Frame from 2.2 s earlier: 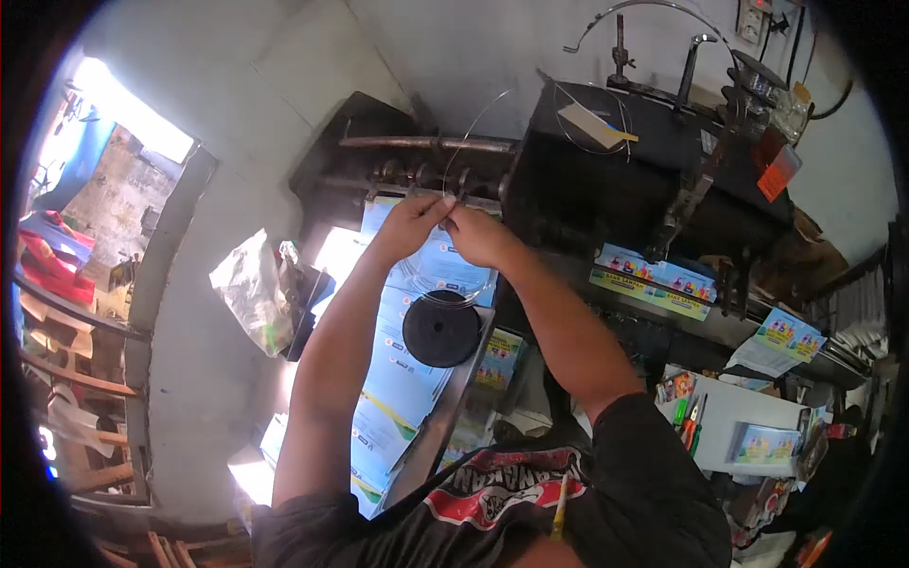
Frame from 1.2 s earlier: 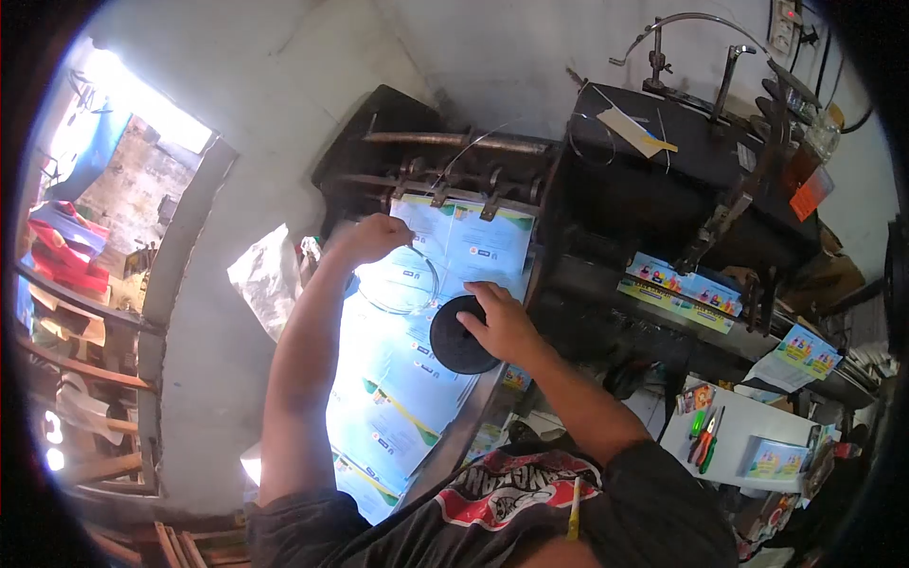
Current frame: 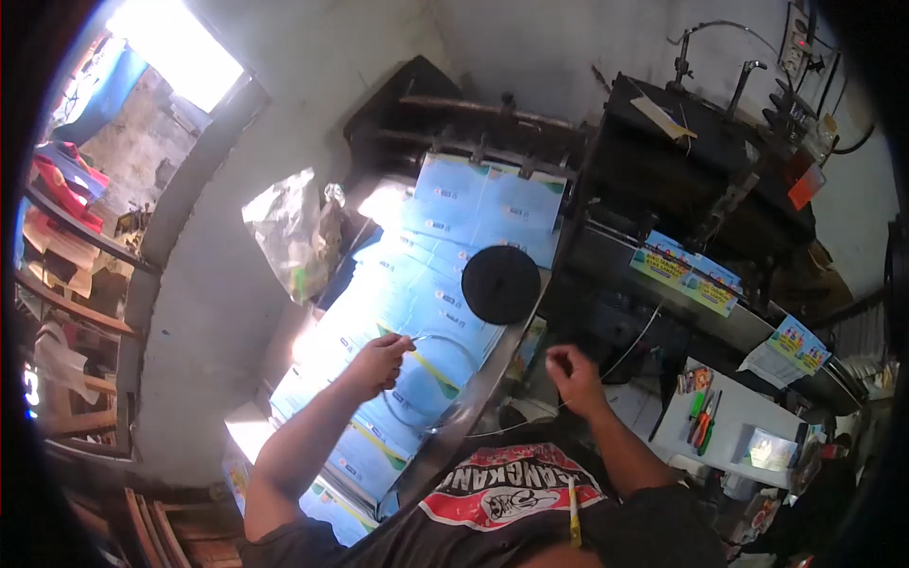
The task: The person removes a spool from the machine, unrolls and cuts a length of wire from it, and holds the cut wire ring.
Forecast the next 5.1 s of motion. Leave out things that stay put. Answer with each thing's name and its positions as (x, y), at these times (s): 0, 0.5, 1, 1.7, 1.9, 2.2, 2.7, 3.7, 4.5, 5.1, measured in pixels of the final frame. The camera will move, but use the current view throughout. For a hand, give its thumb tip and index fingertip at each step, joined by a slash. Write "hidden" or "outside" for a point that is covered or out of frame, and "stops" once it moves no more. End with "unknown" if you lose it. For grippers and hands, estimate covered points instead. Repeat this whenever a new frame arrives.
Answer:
coil of silver wire: (430, 383) (556, 369) (592, 285) (505, 224) (462, 225) (410, 260) (449, 360) (564, 352) (538, 233) (499, 241)
left hand: (408, 339)/(413, 351) (507, 363)/(516, 371) (547, 254)/(522, 223) (503, 177)/(502, 188) (455, 184)/(455, 195) (400, 219)/(403, 230) (404, 332)/(415, 339) (554, 305)/(546, 263) (539, 175)/(535, 188) (457, 143)/(457, 153)
right hand: (546, 368)/(548, 351) (600, 375)/(590, 369) (646, 267)/(632, 265) (517, 191)/(524, 182) (493, 189)/(516, 177) (499, 225)/(510, 204) (522, 369)/(516, 363) (614, 324)/(602, 326) (562, 232)/(561, 213) (534, 222)/(526, 220)

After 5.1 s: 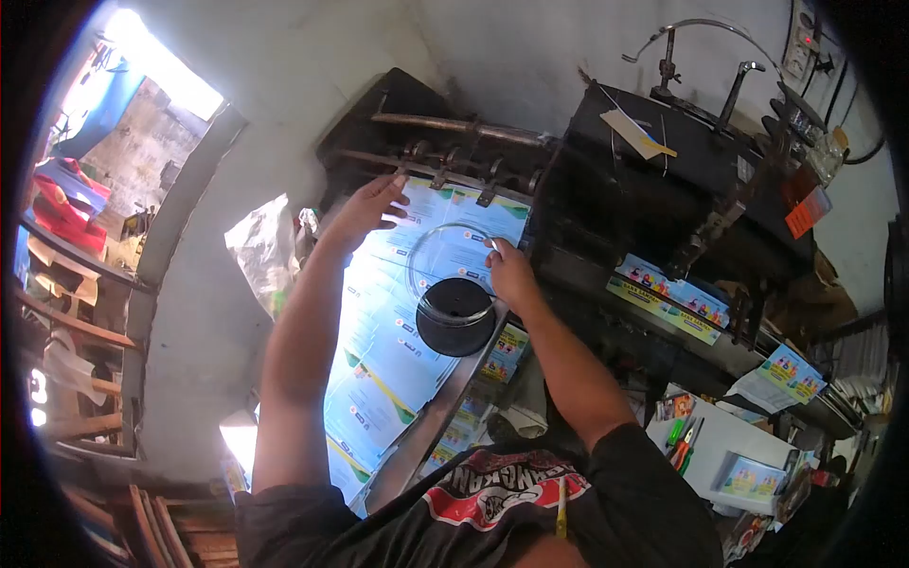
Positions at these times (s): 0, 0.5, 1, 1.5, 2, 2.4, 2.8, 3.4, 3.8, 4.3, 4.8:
coil of silver wire: (454, 273) (450, 283) (414, 299) (414, 304) (376, 350) (393, 398) (422, 411) (457, 432) (467, 444) (506, 463) (496, 479)
left hand: (400, 180)/(408, 185) (385, 258)/(390, 227) (355, 278)/(372, 289) (368, 281)/(382, 283) (361, 307)/(373, 318) (373, 356)/(390, 362) (397, 377)/(412, 380) (423, 391)/(432, 397) (417, 406)/(437, 402) (475, 453)/(484, 452) (464, 457)/(478, 467)
right hand: (490, 254)/(484, 249) (461, 250)/(463, 254) (407, 265)/(414, 265) (395, 274)/(400, 277) (429, 299)/(425, 281) (441, 297)/(440, 282) (469, 297)/(479, 276) (476, 401)/(470, 395) (496, 409)/(486, 409) (528, 428)/(521, 422) (515, 447)/(505, 433)

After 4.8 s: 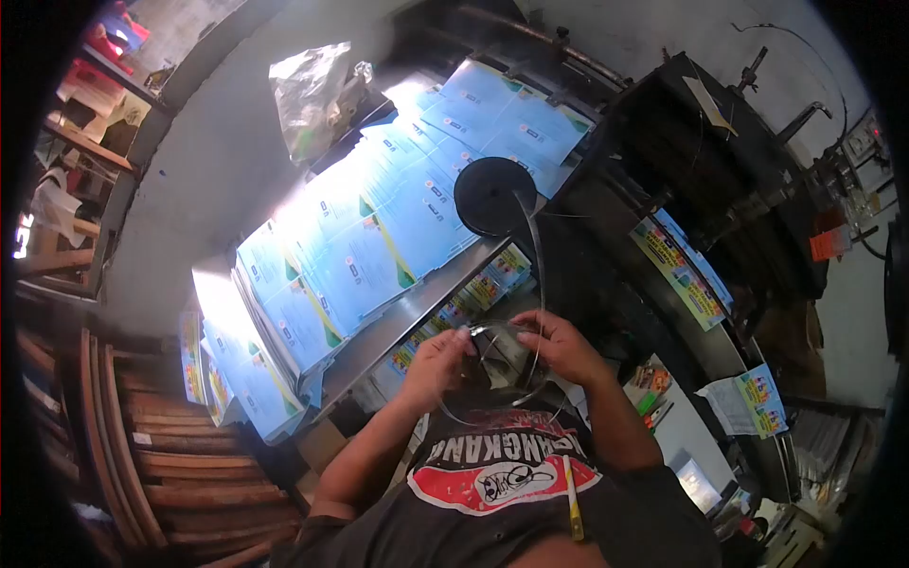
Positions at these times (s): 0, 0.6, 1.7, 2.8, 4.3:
coil of silver wire: (490, 369) (493, 426) (487, 492) (507, 419) (450, 408)
left hand: (464, 333)/(473, 351) (431, 398)/(452, 405) (450, 461)/(472, 463) (476, 389)/(499, 397) (392, 379)/(416, 382)
right hand: (521, 337)/(512, 321) (499, 350)/(475, 348) (495, 334)/(514, 297) (558, 230)/(548, 225) (493, 277)/(470, 267)

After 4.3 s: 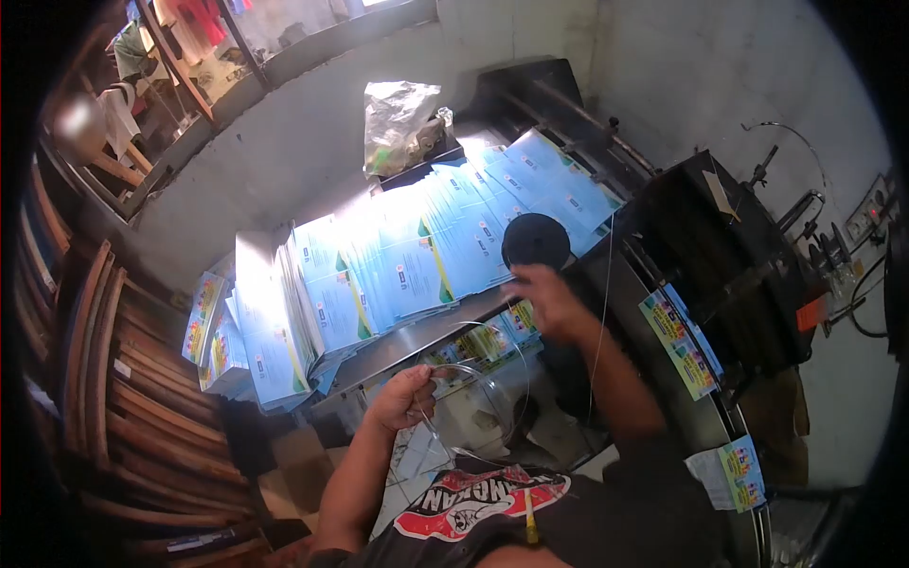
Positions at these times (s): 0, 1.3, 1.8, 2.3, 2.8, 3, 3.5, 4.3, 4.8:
coil of silver wire: (466, 406) (472, 311) (498, 352) (552, 363) (527, 406) (521, 401) (497, 419) (566, 455) (568, 474)
left hand: (422, 368)/(442, 376) (440, 268)/(453, 275) (471, 309)/(486, 321) (483, 331)/(494, 341) (535, 346)/(524, 306) (530, 379)/(522, 366) (440, 379)/(461, 398) (559, 444)/(564, 410) (566, 456)/(565, 442)
right hand: (527, 302)/(511, 289) (504, 221)/(508, 212) (570, 321)/(549, 324) (595, 360)/(582, 357) (565, 376)/(549, 377) (545, 372)/(532, 374) (557, 392)/(533, 382) (613, 450)/(599, 452) (591, 462)/(580, 443)

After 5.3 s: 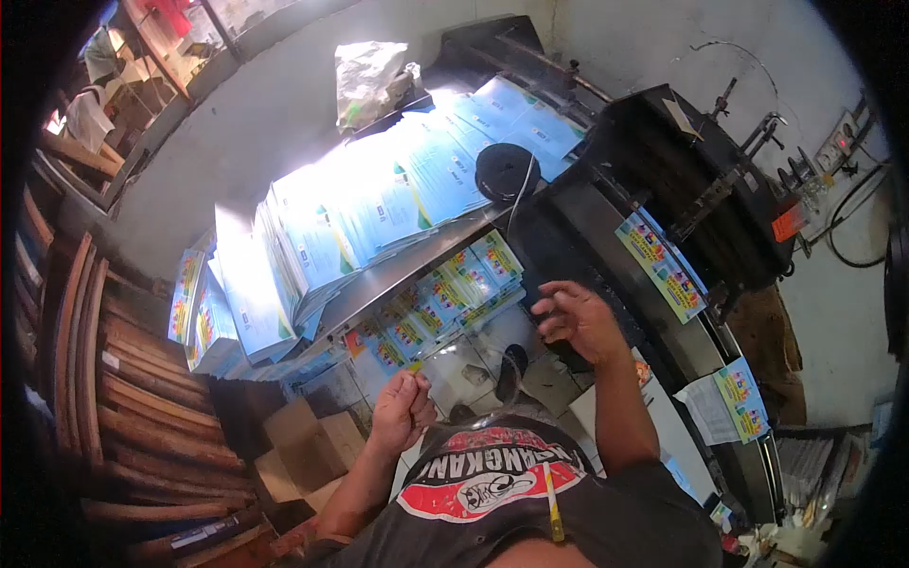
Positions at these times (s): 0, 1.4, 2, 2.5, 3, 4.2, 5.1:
coil of silver wire: (462, 398) (479, 393) (459, 313) (447, 358) (522, 270) (459, 234) (559, 324)
left hand: (406, 376)/(424, 386) (465, 410)/(465, 429) (430, 338)/(433, 362) (426, 374)/(439, 393) (520, 248)/(523, 278) (424, 213)/(431, 226) (476, 257)/(491, 274)
right hand: (578, 291)/(546, 287) (562, 207)/(553, 216) (503, 136)/(506, 141) (482, 262)/(469, 251) (556, 185)/(556, 188) (480, 221)/(477, 191) (606, 310)/(595, 312)

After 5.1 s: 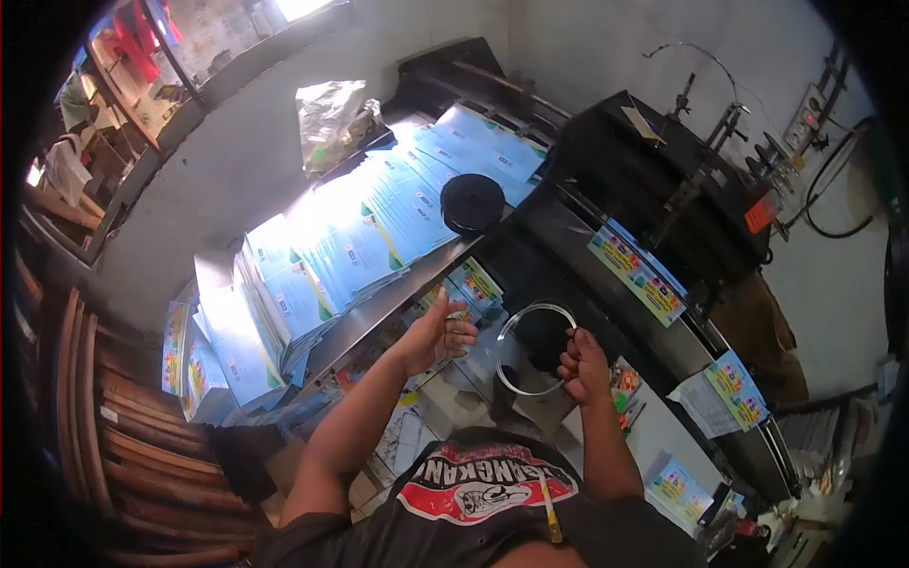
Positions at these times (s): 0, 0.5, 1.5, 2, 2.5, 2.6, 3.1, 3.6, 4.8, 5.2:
coil of silver wire: (537, 349) (500, 364) (455, 400) (453, 425) (436, 457) (421, 474) (389, 468) (400, 432) (400, 454) (421, 374)
left hand: (446, 295)/(465, 308) (464, 330)/(430, 286) (405, 388)/(418, 386) (455, 418)/(443, 392) (409, 451)/(419, 444) (397, 469)/(407, 462) (358, 465)/(374, 462) (364, 419)/(386, 422) (365, 434)/(386, 438) (384, 353)/(405, 360)
right hand: (582, 330)/(571, 333) (548, 339)/(535, 340) (477, 362)/(469, 370) (451, 400)/(449, 401) (454, 341)/(455, 298) (452, 307)/(467, 261) (469, 281)/(463, 266) (453, 316)/(440, 302) (523, 248)/(520, 241) (494, 173)/(503, 170)

